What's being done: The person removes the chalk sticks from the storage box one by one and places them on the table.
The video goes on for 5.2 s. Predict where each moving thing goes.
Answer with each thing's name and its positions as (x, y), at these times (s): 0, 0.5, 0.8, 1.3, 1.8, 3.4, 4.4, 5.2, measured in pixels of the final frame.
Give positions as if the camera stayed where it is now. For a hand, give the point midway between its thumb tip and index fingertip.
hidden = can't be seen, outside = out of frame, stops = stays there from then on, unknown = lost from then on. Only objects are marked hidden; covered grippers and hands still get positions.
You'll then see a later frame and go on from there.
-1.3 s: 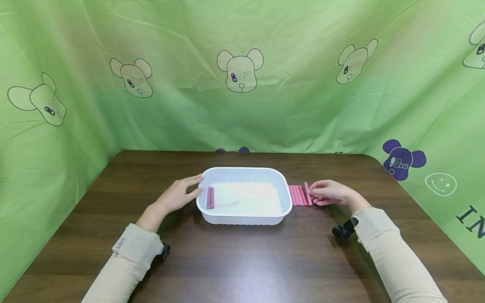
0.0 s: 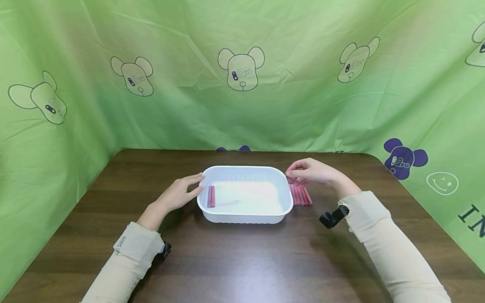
dark pink chalk stick: (214, 196) (214, 196) (214, 196) (214, 196) (214, 196) (213, 196) (219, 192) (233, 182)
right hand: (300, 175) (278, 172) (268, 172) (254, 178) (244, 182) (226, 195) (232, 192) (246, 183)

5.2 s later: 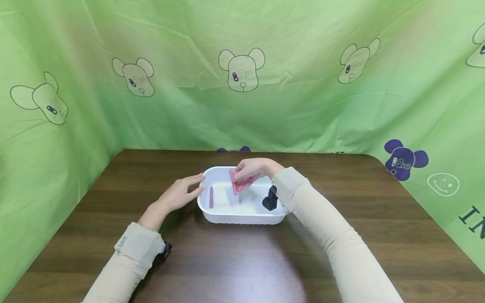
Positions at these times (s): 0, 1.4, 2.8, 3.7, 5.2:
dark pink chalk stick: (233, 183) (255, 182) (293, 182) (313, 189) (312, 195)
right hand: (246, 183) (268, 182) (306, 182) (325, 187) (314, 181)

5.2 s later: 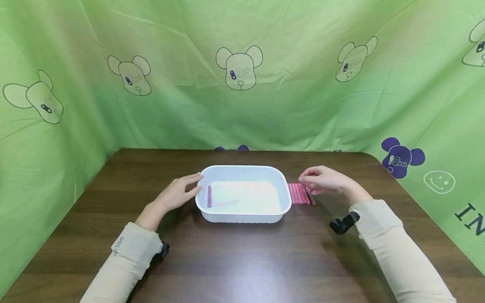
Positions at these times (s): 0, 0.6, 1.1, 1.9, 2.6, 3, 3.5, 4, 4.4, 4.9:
purple chalk stick: (210, 196) (210, 196) (210, 196) (210, 196) (210, 196) (210, 196) (210, 196) (212, 196) (214, 194) (219, 188)
right hand: (312, 180) (282, 175) (259, 171) (241, 179) (230, 189) (227, 193) (222, 195) (223, 195) (226, 192) (232, 187)

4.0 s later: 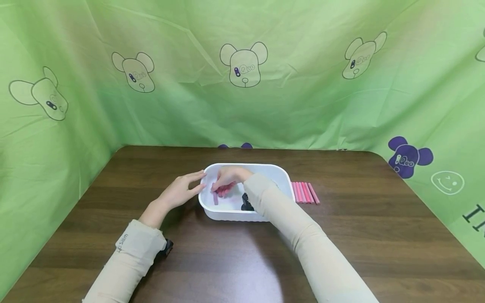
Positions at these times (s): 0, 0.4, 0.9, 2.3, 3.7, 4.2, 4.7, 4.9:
purple chalk stick: (215, 194) (217, 192) (222, 186) (248, 177) (274, 175) (286, 177) (295, 180) (298, 181)
right hand: (227, 193) (230, 190) (235, 185) (260, 174) (287, 172) (297, 175) (308, 177) (312, 178)

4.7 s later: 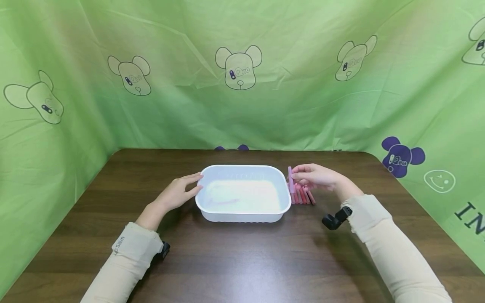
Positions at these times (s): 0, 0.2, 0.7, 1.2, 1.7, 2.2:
purple chalk stick: (291, 180) (294, 181) (305, 183) (314, 186) (316, 190) (314, 193)
right hand: (303, 177) (307, 178) (318, 181) (328, 183) (328, 186) (325, 189)

